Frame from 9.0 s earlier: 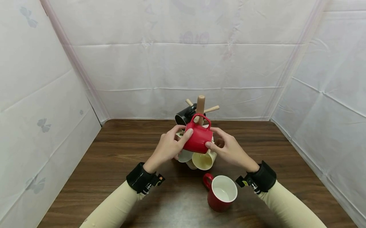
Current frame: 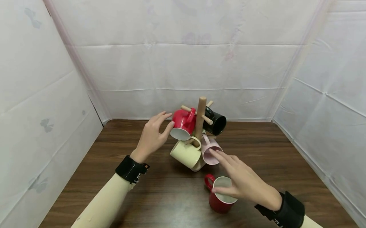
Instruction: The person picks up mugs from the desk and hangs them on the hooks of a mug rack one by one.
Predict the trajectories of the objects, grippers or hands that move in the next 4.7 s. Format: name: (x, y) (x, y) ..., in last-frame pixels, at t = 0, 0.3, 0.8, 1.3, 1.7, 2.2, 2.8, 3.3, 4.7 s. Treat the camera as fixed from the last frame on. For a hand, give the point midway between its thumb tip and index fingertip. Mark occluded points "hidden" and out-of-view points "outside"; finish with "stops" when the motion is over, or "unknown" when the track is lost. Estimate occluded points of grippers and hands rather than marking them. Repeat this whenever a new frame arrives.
tall red mug with white interior: (222, 194) (222, 194) (221, 195) (221, 195) (221, 195) (217, 180) (212, 162) (210, 160) (211, 143)
left hand: (167, 120) (163, 124) (158, 129) (158, 131) (159, 131) (167, 138) (188, 154) (194, 158) (194, 143)
right hand: (209, 171) (211, 185) (211, 194) (211, 194) (211, 195) (212, 182) (213, 166) (214, 164) (216, 142)

